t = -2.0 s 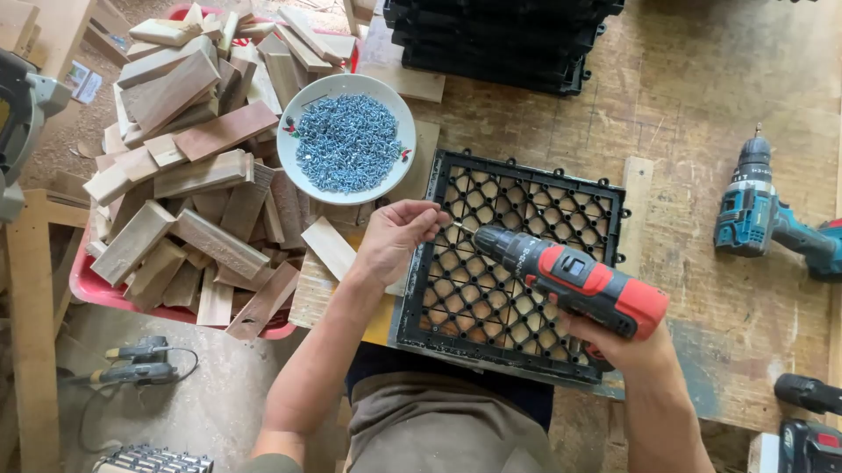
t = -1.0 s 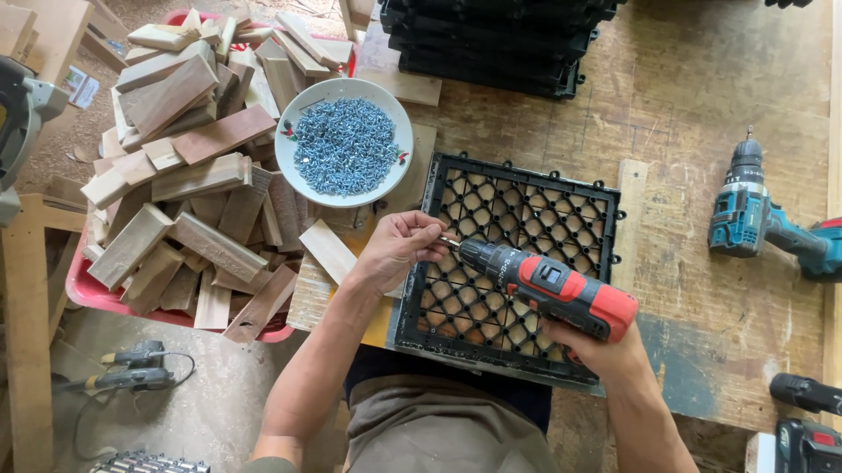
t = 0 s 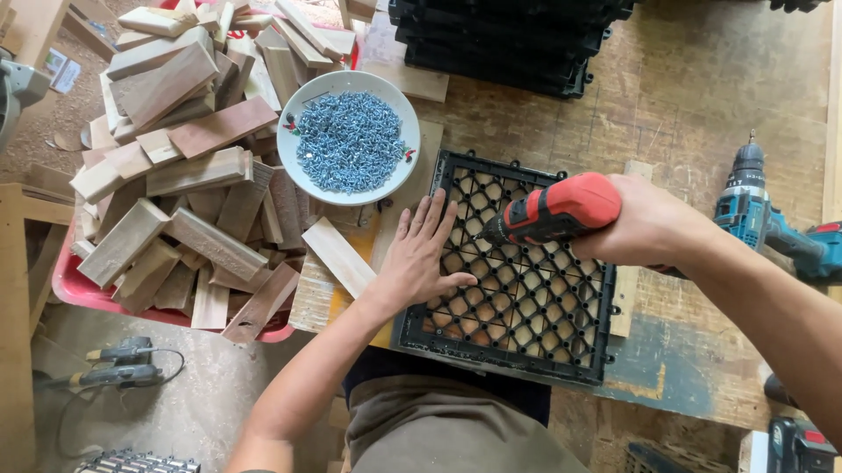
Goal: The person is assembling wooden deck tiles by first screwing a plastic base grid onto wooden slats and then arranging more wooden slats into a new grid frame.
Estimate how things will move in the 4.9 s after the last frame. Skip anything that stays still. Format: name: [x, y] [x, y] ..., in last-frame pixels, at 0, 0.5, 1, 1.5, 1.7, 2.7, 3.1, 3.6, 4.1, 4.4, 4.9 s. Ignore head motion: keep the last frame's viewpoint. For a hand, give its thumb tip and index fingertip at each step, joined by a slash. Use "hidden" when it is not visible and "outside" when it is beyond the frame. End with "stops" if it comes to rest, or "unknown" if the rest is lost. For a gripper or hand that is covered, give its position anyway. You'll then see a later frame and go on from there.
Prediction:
red and black cordless drill: [559, 213] [526, 215] [529, 229] [614, 257] [605, 270] [543, 270] [543, 269] [549, 233] [509, 197] [485, 202] [481, 215]
left hand: [477, 281]/[454, 201] [477, 284]/[453, 208] [471, 276]/[453, 202] [324, 161]/[325, 164] [336, 166]/[333, 167] [412, 206]/[414, 202] [415, 212]/[417, 208] [396, 237]/[385, 206] [419, 296]/[432, 287] [423, 291]/[437, 281] [424, 290]/[438, 278]
right hand: [590, 250]/[571, 232] [541, 249]/[563, 235] [570, 259]/[550, 238] [596, 298]/[612, 281] [589, 313]/[599, 289] [526, 312]/[539, 289] [526, 307]/[539, 284] [562, 284]/[556, 253] [515, 246]/[529, 212] [500, 233]/[522, 218] [514, 241]/[519, 232]

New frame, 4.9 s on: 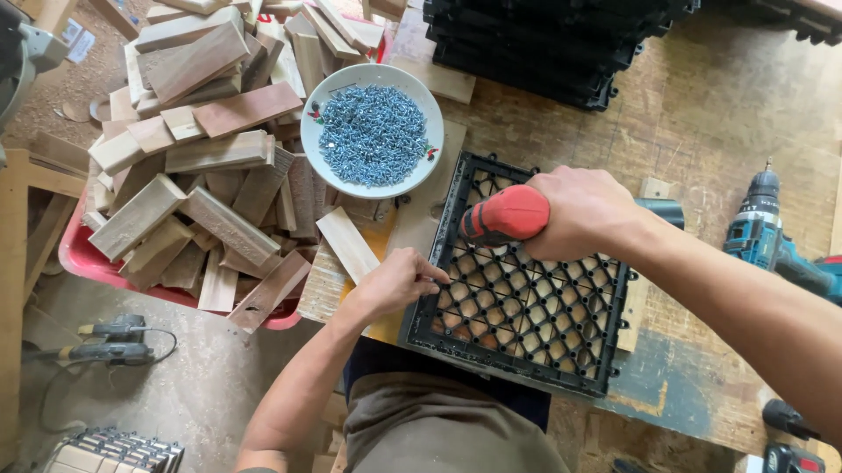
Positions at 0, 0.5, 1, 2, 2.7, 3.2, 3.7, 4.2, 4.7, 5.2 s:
red and black cordless drill: [508, 215] [584, 272] [588, 292] [566, 268] [518, 243] [504, 248] [521, 240] [589, 265] [589, 285] [581, 289]
left hand: [436, 287]/[451, 277] [438, 226]/[432, 222] [455, 226]/[455, 224] [461, 244]/[455, 232] [366, 163]/[363, 140] [361, 149]/[365, 144] [374, 145]/[376, 141] [463, 204]/[470, 193] [473, 207]/[481, 211] [464, 202]/[475, 210]
right hand: [540, 243]/[543, 236] [586, 311]/[589, 283] [587, 329]/[591, 309] [579, 310]/[586, 294] [544, 276]/[547, 261] [545, 267]/[538, 263] [555, 274]/[550, 257] [584, 301]/[593, 284] [582, 316]/[588, 296] [578, 313]/[587, 306]

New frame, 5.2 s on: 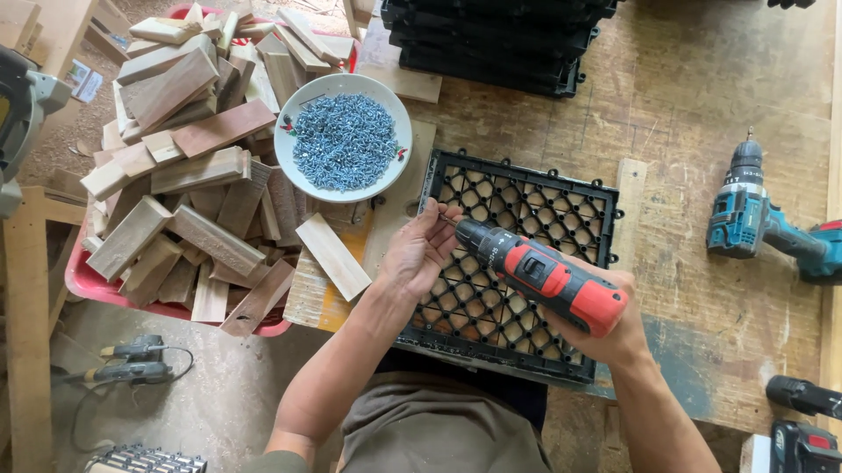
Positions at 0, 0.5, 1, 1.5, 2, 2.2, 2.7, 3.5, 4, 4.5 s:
red and black cordless drill: [545, 276] [558, 275] [581, 250] [542, 254] [535, 277] [551, 274] [559, 268] [570, 264] [575, 271] [587, 271]
left hand: [432, 200]/[445, 207] [445, 207]/[452, 219] [464, 237]/[471, 196] [466, 235]/[472, 201] [440, 192]/[436, 155] [340, 157]/[336, 157] [333, 148]/[338, 164] [345, 148]/[339, 152] [331, 152]/[332, 131] [399, 178]/[408, 178]
right hand: [544, 300]/[552, 292] [548, 307]/[551, 291] [617, 283]/[596, 268] [574, 282]/[576, 271] [580, 289]/[542, 272] [589, 294]/[557, 274] [580, 301]/[579, 281] [592, 297]/[599, 285] [592, 302]/[600, 289] [595, 303]/[601, 289]

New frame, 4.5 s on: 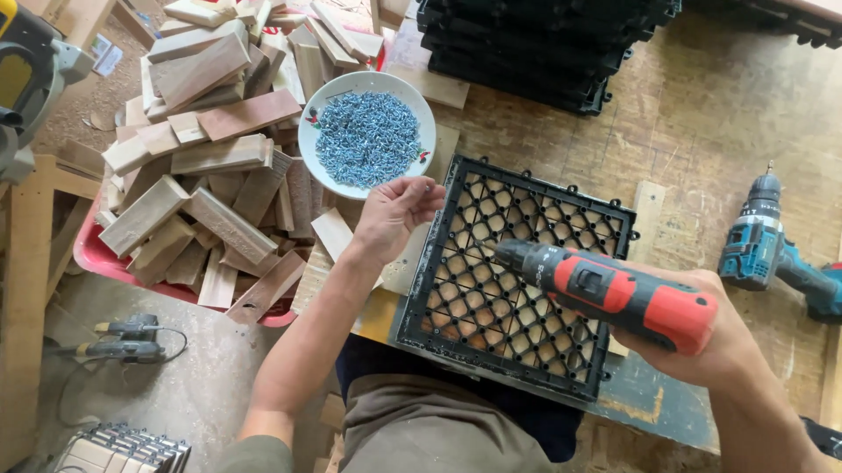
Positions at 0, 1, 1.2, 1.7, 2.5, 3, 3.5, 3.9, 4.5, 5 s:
red and black cordless drill: [608, 293] [559, 281] [579, 300] [611, 350] [565, 343] [595, 338] [569, 301] [556, 298] [518, 290] [479, 272]
left hand: [425, 183]/[433, 183] [437, 214]/[446, 225] [464, 244]/[466, 257] [412, 186]/[405, 166] [361, 154]/[356, 150] [403, 193]/[404, 186] [436, 230]/[445, 239] [436, 235]/[445, 246] [349, 155]/[351, 155] [348, 134]/[350, 140]
right hand: [614, 326]/[620, 312] [558, 311]/[559, 279] [581, 333]/[576, 299] [641, 385]/[593, 340] [591, 363]/[574, 336] [638, 361]/[577, 304] [559, 334]/[564, 304] [552, 332]/[556, 312] [542, 323]/[529, 303] [517, 287]/[497, 280]

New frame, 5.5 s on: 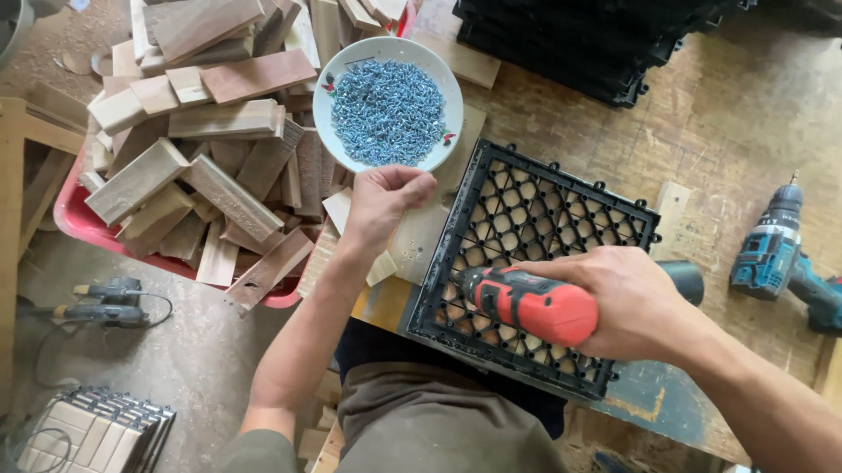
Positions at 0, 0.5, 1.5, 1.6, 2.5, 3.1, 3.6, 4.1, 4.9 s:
red and black cordless drill: [534, 302] [602, 309] [630, 403] [619, 397] [574, 411] [618, 282] [660, 284] [661, 329] [650, 330]
left hand: [430, 182]/[429, 179] [465, 219]/[474, 226] [493, 345]/[530, 252] [475, 378]/[536, 290] [471, 380]/[534, 285] [373, 127]/[364, 125] [448, 143]/[448, 146] [552, 259]/[551, 262] [542, 264]/[542, 263]
right hand: [567, 317]/[514, 272] [594, 341]/[599, 315] [634, 440]/[608, 374] [621, 430]/[595, 368] [599, 407]/[550, 360] [623, 325]/[640, 322] [644, 328]/[665, 319] [647, 368]/[658, 355] [640, 369]/[653, 361]

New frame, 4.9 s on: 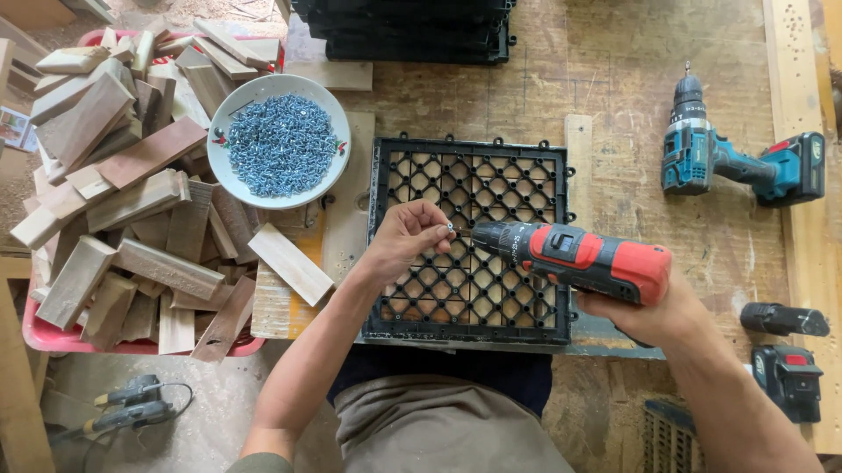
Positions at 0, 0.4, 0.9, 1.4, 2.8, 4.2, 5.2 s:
red and black cordless drill: [579, 259] [577, 256] [566, 257] [568, 251] [543, 254] [537, 236] [526, 238]
small silver screws: [450, 229] [452, 233] [451, 236] [449, 235] hidden [425, 214] [421, 212]
left hand: [452, 230]/[450, 229] [452, 231]/[451, 231] [450, 235]/[451, 235] [447, 234]/[452, 231] [437, 227]/[446, 223] [420, 206]/[428, 212] [417, 203]/[424, 216]
right hand: [580, 299]/[590, 287] [580, 297]/[592, 286] [577, 297]/[585, 286] [578, 294]/[583, 278] [576, 270]/[549, 257] [547, 275]/[545, 255] [542, 270]/[551, 263]

